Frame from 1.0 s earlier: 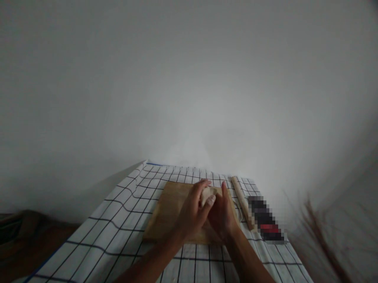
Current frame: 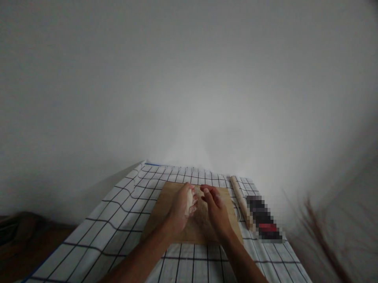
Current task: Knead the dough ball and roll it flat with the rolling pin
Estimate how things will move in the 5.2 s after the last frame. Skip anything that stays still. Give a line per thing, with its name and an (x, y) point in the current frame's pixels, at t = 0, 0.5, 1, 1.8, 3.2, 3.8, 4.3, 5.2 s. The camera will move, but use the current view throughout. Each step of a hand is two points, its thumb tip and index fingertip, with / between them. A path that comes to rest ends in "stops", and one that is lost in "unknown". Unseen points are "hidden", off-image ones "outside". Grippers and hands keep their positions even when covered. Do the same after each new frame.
pale dough ball: (189, 200) (222, 194) (206, 197) (192, 200) hidden (224, 193) (211, 200) (193, 200)
left hand: (194, 185)/(193, 192) (199, 183)/(204, 182) (211, 198)/(209, 183) (199, 184)/(200, 194) unknown
right hand: (208, 191)/(202, 189) (215, 186)/(214, 183) (217, 186)/(202, 193) (206, 191)/(200, 188) (206, 193)/(201, 189) (219, 186)/(218, 181) unknown

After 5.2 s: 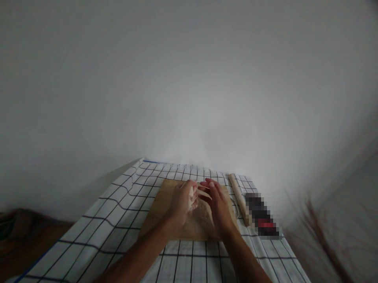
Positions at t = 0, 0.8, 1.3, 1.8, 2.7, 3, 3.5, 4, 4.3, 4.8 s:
pale dough ball: (192, 197) (202, 197) (212, 195) (207, 193) (185, 193) (193, 191) (189, 188) (195, 192) (199, 195) (227, 188)
left hand: (197, 182)/(195, 191) (202, 186)/(208, 187) (200, 181)/(220, 191) (214, 197)/(208, 178) (191, 176)/(188, 186) (191, 176)/(196, 183) (197, 183)/(195, 175) unknown
right hand: (213, 184)/(206, 181) (195, 198)/(197, 181) (206, 186)/(204, 195) (225, 183)/(203, 185) (214, 185)/(208, 186) (213, 186)/(207, 188) (211, 186)/(206, 188) (204, 190)/(200, 190) (196, 196)/(200, 180) (223, 178)/(221, 185)

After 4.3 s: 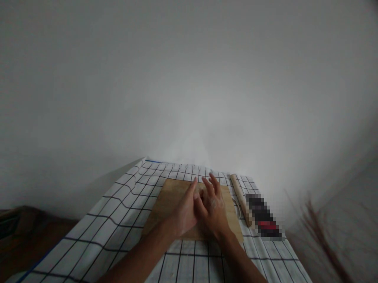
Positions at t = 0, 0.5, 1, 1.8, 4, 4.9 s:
pale dough ball: (202, 194) (230, 188) (198, 187) (192, 193) (231, 192) hidden
left hand: (200, 179)/(213, 188) (200, 180)/(206, 180) (208, 191)/(205, 175) (197, 180)/(197, 186) (195, 178)/(201, 175) unknown
right hand: (199, 195)/(203, 179) (225, 177)/(224, 185) (222, 181)/(202, 181) (208, 187)/(204, 186) (225, 178)/(219, 193) (208, 187)/(203, 183)

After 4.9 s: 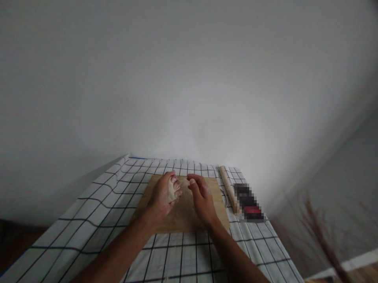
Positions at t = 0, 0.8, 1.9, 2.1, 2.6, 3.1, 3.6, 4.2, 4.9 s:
wooden rolling pin: (229, 188) (229, 189) (226, 172) (222, 169) (227, 171) (230, 171) (226, 175) (196, 190) (191, 194)
right hand: (193, 181)/(189, 177) (231, 179)/(230, 181) (223, 178)/(225, 182) (218, 174)/(219, 179) (221, 178)/(221, 183) (224, 178)/(223, 183) (223, 180)/(223, 190) (207, 179)/(213, 190) (206, 184)/(208, 190)

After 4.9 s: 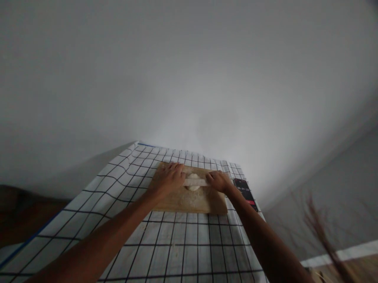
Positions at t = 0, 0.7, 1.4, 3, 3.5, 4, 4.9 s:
wooden rolling pin: (194, 182) (194, 195) (197, 189) (199, 193) (194, 185) (197, 189) (196, 183)
left hand: (183, 173)/(186, 169) (197, 176)/(199, 174) (188, 180)/(190, 177) (191, 179)/(193, 172) (183, 174)/(188, 170) (191, 177)/(193, 170) (184, 174)/(189, 168)
right hand: (208, 175)/(209, 181) (209, 188)/(212, 196) (209, 179)/(211, 184) (215, 186)/(212, 187) (210, 176)/(214, 185) (215, 183)/(211, 179) (212, 173)/(209, 174)

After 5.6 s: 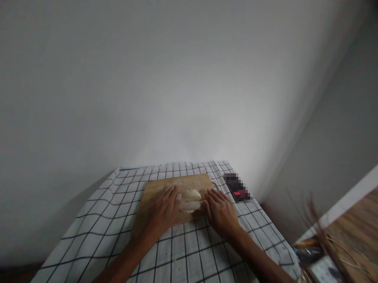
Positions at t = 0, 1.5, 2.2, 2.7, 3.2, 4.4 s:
pale dough ball: (190, 200) (190, 196) (183, 197) stops
wooden rolling pin: (190, 206) (209, 166) (208, 169) (214, 170) (205, 171) (188, 199)
left hand: (179, 199)/(182, 190) (184, 196)/(181, 197) (186, 178)/(187, 175) (189, 203)/(186, 187) (176, 176)/(176, 168) (176, 189)/(179, 182)
right hand: (206, 203)/(202, 197) (213, 174)/(210, 182) (213, 175)/(209, 184) (216, 175)/(211, 182) (207, 181)/(208, 185) (202, 191)/(197, 190)

